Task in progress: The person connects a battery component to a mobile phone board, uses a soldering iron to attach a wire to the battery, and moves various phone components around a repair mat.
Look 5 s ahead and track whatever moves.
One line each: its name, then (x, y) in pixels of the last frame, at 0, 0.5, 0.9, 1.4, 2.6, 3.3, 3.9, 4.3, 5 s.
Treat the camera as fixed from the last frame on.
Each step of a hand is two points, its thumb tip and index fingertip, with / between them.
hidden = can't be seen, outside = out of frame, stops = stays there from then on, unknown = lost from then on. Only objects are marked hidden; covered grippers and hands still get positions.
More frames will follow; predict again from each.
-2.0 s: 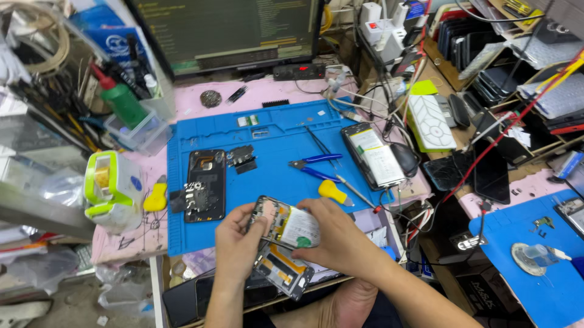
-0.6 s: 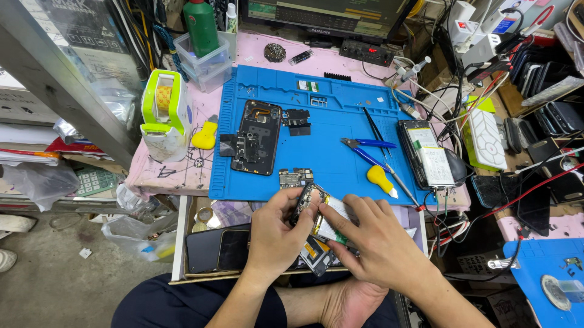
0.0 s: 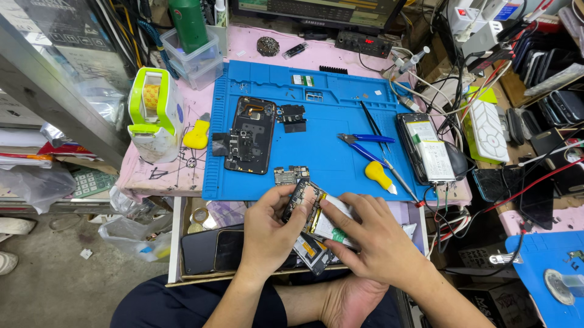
left hand: (304, 204)/(304, 188) (307, 207)/(306, 190) (308, 208)/(307, 189) (308, 211)/(307, 194) (309, 212)/(308, 194) (309, 215)/(306, 194) stops
right hand: (329, 246)/(323, 200) (329, 247)/(322, 204) (329, 248)/(320, 205) (327, 250)/(318, 206) (329, 252)/(322, 207) (330, 252)/(325, 211) stops

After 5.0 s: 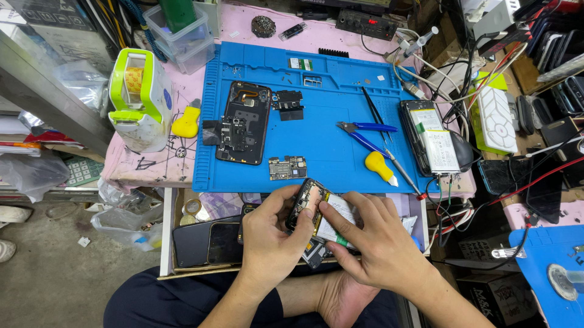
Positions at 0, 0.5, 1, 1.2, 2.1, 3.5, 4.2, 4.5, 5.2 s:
black Vivo phone with open back: (324, 213) (324, 213) (324, 213) (324, 212) (324, 211) (323, 211) (337, 199) (331, 204) (328, 204)
left hand: (309, 210)/(306, 187) (311, 210)/(307, 189) (310, 210)/(306, 187) (310, 209)/(307, 187) (312, 209)/(309, 188) (309, 198)/(307, 184) (327, 223)/(306, 171) (328, 233)/(305, 161) (323, 236)/(305, 165)
right hand: (329, 246)/(323, 204) (329, 247)/(322, 203) (330, 248)/(326, 204) (330, 247)/(325, 203) (332, 243)/(324, 201) (323, 246)/(322, 197) (337, 227)/(335, 187) (332, 243)/(323, 196) (327, 242)/(318, 201)

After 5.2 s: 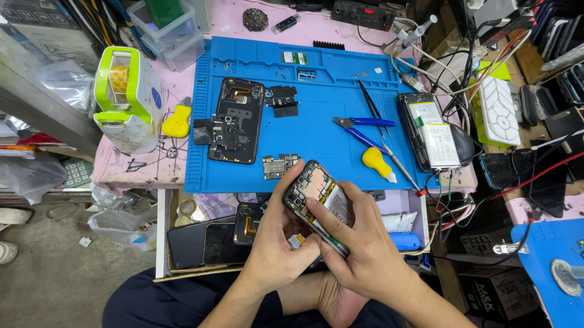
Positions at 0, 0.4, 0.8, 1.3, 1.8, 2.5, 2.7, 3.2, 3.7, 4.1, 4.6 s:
black Vivo phone with open back: (321, 204) (323, 205) (323, 205) (323, 205) (327, 210) (371, 224) (358, 228) (334, 239) (325, 183) (322, 170) (328, 168)
left hand: (316, 237)/(298, 164) (316, 238)/(300, 166) (317, 238)/(304, 167) (316, 239)/(304, 167) (320, 246)/(309, 173) (329, 227)/(325, 197) (330, 225)/(330, 217) (329, 233)/(329, 225) (322, 171)/(306, 177) (325, 152)/(313, 142) (329, 156)/(309, 124)
right hand: (321, 243)/(311, 202) (322, 243)/(312, 202) (323, 243)/(314, 202) (321, 244)/(313, 202) (326, 251)/(317, 207) (414, 223)/(350, 202) (396, 227)/(338, 210) (370, 247)/(328, 226) (373, 263)/(353, 239) (352, 244)/(342, 220) (343, 211)/(336, 206)

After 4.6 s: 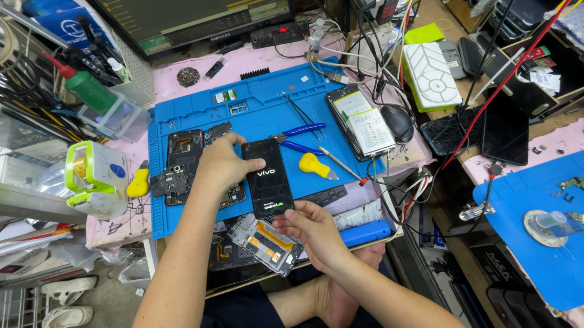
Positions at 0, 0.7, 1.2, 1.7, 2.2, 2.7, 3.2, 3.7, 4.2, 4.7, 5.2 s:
loose silver phone battery: (373, 131) (373, 131) (373, 131) (373, 131) (371, 130) (369, 133) (328, 160) (327, 199) (322, 175) (326, 171) (326, 171)
black cable with thin green wire leads: (381, 164) (381, 164) (386, 165) (382, 164) (379, 168) (376, 171) (351, 191) (347, 225) (339, 206) (336, 201) (346, 200)
left hand: (263, 167)/(241, 144) (271, 168)/(256, 147) (343, 251)/(344, 240) (372, 156)/(367, 179) (362, 143)/(355, 161) (363, 143)/(356, 153) (322, 177)/(316, 185) (325, 213)/(322, 224) (314, 187)/(307, 196) (313, 197)/(308, 203) (383, 295)/(374, 292)
right hand: (289, 212)/(284, 209) (367, 229)/(361, 222) (399, 147)/(400, 146) (391, 152)/(389, 164) (395, 144)/(392, 154) (389, 143)/(390, 156) (352, 172)/(354, 181) (354, 203)/(359, 215) (343, 183)/(344, 197) (359, 180)/(364, 186) (495, 248)/(494, 249)

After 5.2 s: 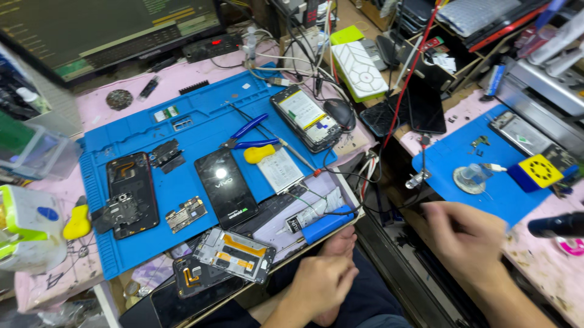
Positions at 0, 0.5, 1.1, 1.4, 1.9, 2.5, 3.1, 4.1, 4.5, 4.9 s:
yellow and black soldering iron: hidden hidden hidden outside outside outside (367, 226) (405, 218) (464, 229) (487, 233)
left hand: (354, 272)/(346, 272) (353, 247)/(361, 225) (350, 297)/(349, 291) (348, 294)/(349, 287) (348, 250)/(352, 225) (357, 272)/(351, 228) (370, 271)/(380, 236) (425, 251)/(420, 247) (266, 193)/(273, 165) (272, 187)/(275, 171)
right hand: (433, 204)/(433, 204) outside outside outside outside outside (405, 256)/(404, 238) (445, 253)/(429, 212) (506, 267)/(485, 238) (526, 272)/(506, 244)

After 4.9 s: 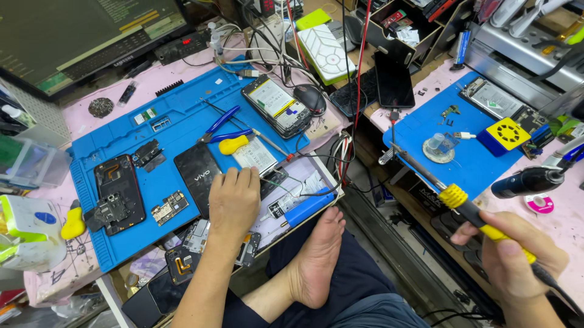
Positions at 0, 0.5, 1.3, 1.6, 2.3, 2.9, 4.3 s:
loose silver phone battery: (255, 157) (275, 179) (294, 165) (337, 168) (358, 158) (357, 170) (493, 235)
yellow and black soldering iron: (466, 209) (435, 202) (431, 190) (416, 220) (419, 196) (415, 206) outside
black cable with thin green wire leads: (281, 181) (302, 187) (324, 196) (365, 199) (387, 193) (387, 226) hidden
left hand: (252, 182)/(253, 167) (277, 190)/(272, 179) (309, 193)/(306, 196) (348, 205)/(344, 203) (373, 191)/(367, 195) (379, 198)/(378, 200) (462, 228)/(490, 217)
right hand: (506, 245)/(486, 218) (459, 244)/(451, 216) (452, 221)/(446, 194) (413, 208)/(402, 193) (397, 199)/(395, 184) (391, 213)/(386, 201) outside

